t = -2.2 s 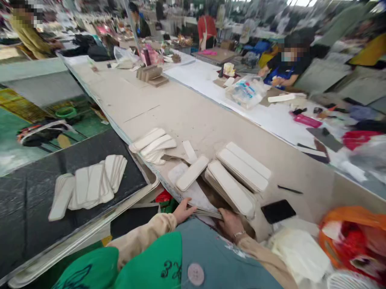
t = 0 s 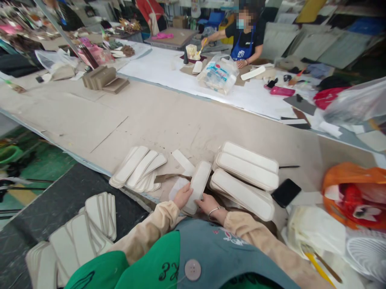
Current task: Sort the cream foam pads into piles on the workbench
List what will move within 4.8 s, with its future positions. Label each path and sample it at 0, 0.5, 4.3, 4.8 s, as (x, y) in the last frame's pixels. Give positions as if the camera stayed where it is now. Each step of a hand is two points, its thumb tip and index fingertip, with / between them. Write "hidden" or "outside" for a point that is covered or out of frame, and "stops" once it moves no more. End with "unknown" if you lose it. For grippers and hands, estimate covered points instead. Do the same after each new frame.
left hand: (193, 190)/(192, 185) (193, 212)/(189, 187) unknown
right hand: (196, 200)/(197, 198) (200, 203)/(201, 204) unknown

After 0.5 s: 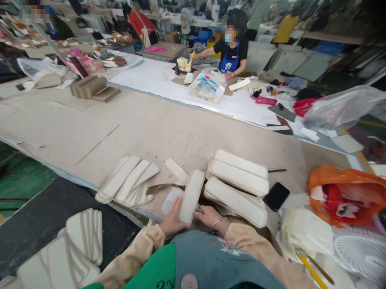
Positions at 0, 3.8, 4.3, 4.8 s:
stack of cream foam pads: (191, 197) hidden hidden (235, 232)

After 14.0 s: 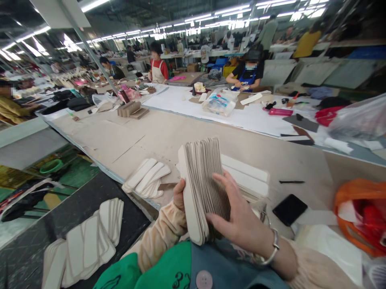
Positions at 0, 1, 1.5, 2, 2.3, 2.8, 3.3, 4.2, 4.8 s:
stack of cream foam pads: (201, 189) (193, 196) (194, 194) (195, 195) (195, 195) (193, 194) stops
left hand: (182, 180)/(199, 177) (199, 188)/(200, 180) (199, 186)/(200, 176) (196, 176)/(195, 173) (196, 177)/(196, 172) (195, 180)/(193, 173) (191, 188)/(191, 182) (225, 206)/(227, 211) (231, 202)/(232, 205)
right hand: (212, 212)/(215, 178) (193, 196)/(199, 183) unknown

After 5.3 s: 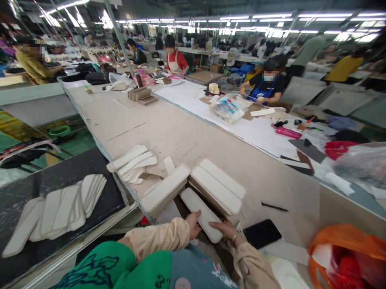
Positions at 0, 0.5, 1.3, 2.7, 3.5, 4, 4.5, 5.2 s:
stack of cream foam pads: (202, 214) (198, 219) (197, 229) (180, 224) (179, 231) (177, 231) (177, 230) (177, 224)
left hand: (202, 210)/(202, 211) (190, 205)/(203, 209) (178, 210)/(200, 218) (175, 170)/(204, 194) (175, 173)/(203, 195) (173, 173)/(200, 194) (173, 173)/(199, 192) (171, 172)/(202, 189)
right hand: (211, 222)/(211, 218) (202, 235)/(210, 217) (200, 274)/(216, 243) (189, 247)/(203, 214) (196, 254)/(200, 227) (175, 252)/(199, 224) (178, 251)/(197, 223) (178, 254)/(185, 229)

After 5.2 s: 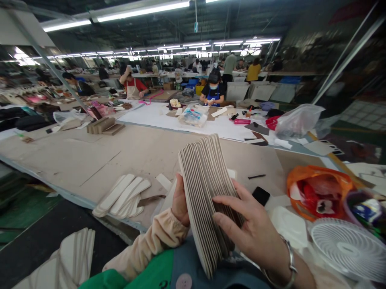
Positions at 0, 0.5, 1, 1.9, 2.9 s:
right hand: (218, 215)/(214, 200) (209, 221)/(215, 204) (215, 217)/(214, 198) (202, 236)/(207, 211) (203, 232)/(207, 207)

